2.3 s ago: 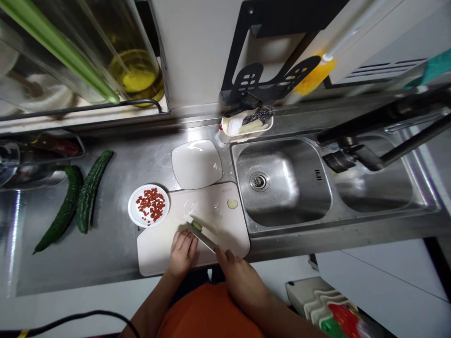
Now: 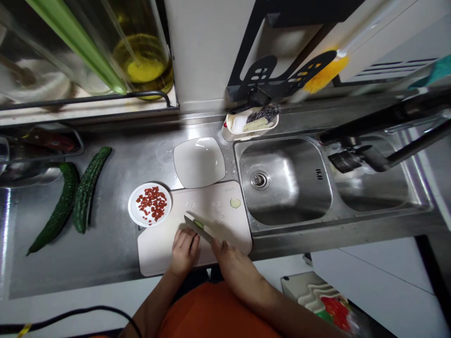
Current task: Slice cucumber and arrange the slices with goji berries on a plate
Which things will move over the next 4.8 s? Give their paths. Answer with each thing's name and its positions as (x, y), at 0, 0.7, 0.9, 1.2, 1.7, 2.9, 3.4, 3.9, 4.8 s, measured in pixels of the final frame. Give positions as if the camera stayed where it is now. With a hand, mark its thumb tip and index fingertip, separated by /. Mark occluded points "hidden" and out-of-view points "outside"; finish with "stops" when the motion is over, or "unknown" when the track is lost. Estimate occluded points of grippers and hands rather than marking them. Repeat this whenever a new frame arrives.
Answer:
kitchen knife: (202, 231) (198, 225) (199, 224) (209, 219) (206, 235) (214, 229) (208, 236) (215, 236) (213, 232)
thin partial cucumber slice: hidden hidden hidden (201, 221) (201, 221) (201, 221) (201, 221) (202, 221) (216, 205)
left hand: (197, 238)/(200, 233) (197, 238)/(201, 232) (197, 237)/(200, 231) (197, 237)/(200, 230) (197, 238)/(200, 232) (190, 241)/(191, 230) (196, 240)/(196, 229) (193, 243)/(192, 232) (199, 237)/(198, 224)
right hand: (227, 251)/(214, 244) (219, 243)/(207, 234) (220, 243)/(207, 233) (232, 246)/(217, 232) (236, 260)/(219, 249) (242, 256)/(227, 244) (237, 263)/(220, 247) (243, 265)/(228, 249) (239, 262)/(224, 247)

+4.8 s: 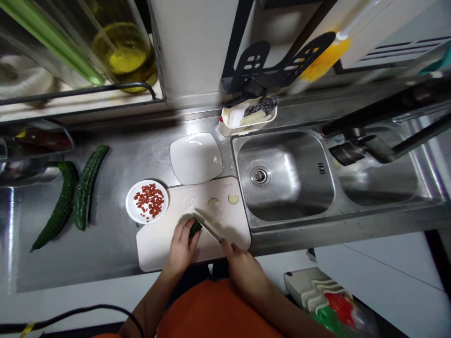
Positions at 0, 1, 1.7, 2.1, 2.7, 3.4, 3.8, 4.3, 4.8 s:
kitchen knife: (210, 228) (209, 236) (208, 235) (205, 232) (203, 230) (200, 225) (198, 222) (196, 220) (200, 216)
left hand: (196, 233)/(194, 220) (195, 235)/(197, 228) stops
right hand: (235, 257)/(221, 243) (238, 261)/(221, 247) (236, 258)/(221, 249) (234, 254)/(220, 250) (228, 249)/(217, 245) (222, 244)/(211, 237) (217, 238)/(209, 234) (214, 235)/(208, 234) (226, 241)/(213, 232)

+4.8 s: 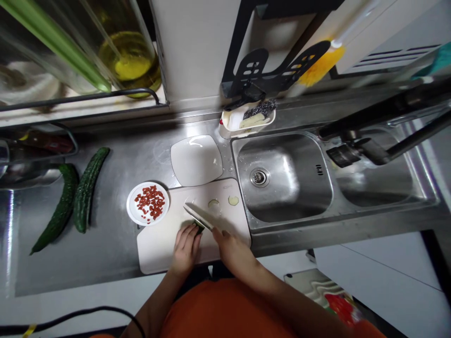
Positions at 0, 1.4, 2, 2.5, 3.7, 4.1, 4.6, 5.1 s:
kitchen knife: (201, 218) (205, 233) (202, 230) (200, 226) (199, 216) (207, 222) (206, 236) (207, 236)
right hand: (227, 242)/(214, 234) (233, 254)/(220, 249) (227, 250)/(216, 243) (222, 244)/(212, 238) (219, 239)/(206, 223) (233, 249)/(217, 231) (235, 262)/(217, 245) (237, 262)/(219, 246)

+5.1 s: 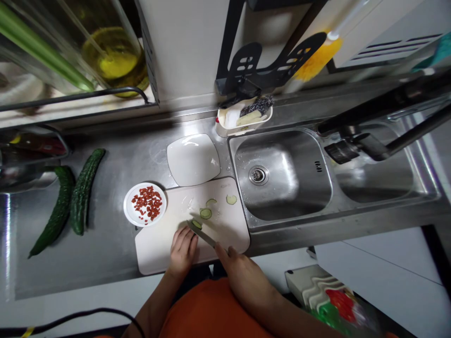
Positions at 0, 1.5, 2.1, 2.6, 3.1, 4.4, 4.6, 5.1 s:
kitchen knife: (204, 236) (199, 231) (197, 226) (195, 224) (195, 221) (203, 234) stops
right hand: (234, 262)/(217, 246) (222, 248)/(212, 244) (218, 244)/(209, 240) (213, 238)/(207, 238) (216, 238)/(206, 233) (231, 255)/(217, 247) (233, 259)/(218, 251) (232, 259)/(218, 251)

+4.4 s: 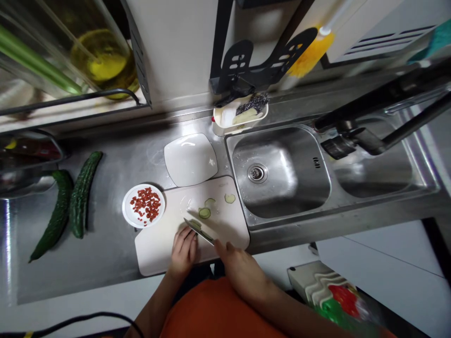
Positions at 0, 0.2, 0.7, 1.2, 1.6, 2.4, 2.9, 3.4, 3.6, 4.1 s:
kitchen knife: (202, 234) (202, 236) (202, 236) (202, 236) (202, 235) (200, 232) (198, 230) (197, 228) stops
round cucumber slice: hidden (209, 241) (208, 240) (209, 240) (208, 238) (206, 236) (203, 233) (201, 231) stops

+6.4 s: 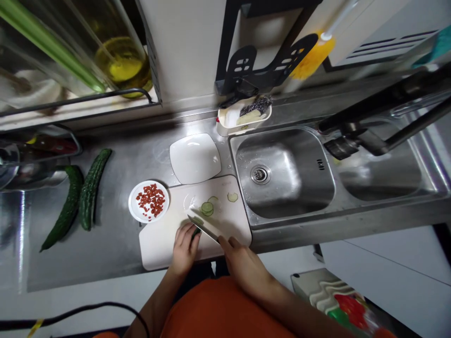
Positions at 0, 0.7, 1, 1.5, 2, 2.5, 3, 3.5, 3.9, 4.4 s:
kitchen knife: (206, 229) (206, 233) (205, 232) (204, 231) (202, 229) (200, 226) (199, 224) (196, 222) (194, 220) (203, 229)
right hand: (233, 253)/(220, 244) (237, 257)/(220, 244) (236, 254)/(220, 246) (232, 251)/(219, 246) (228, 249)/(216, 243) (224, 245)/(213, 241) (219, 241)/(211, 238) (215, 237)/(209, 236) (213, 235)/(208, 235) (233, 249)/(219, 242)

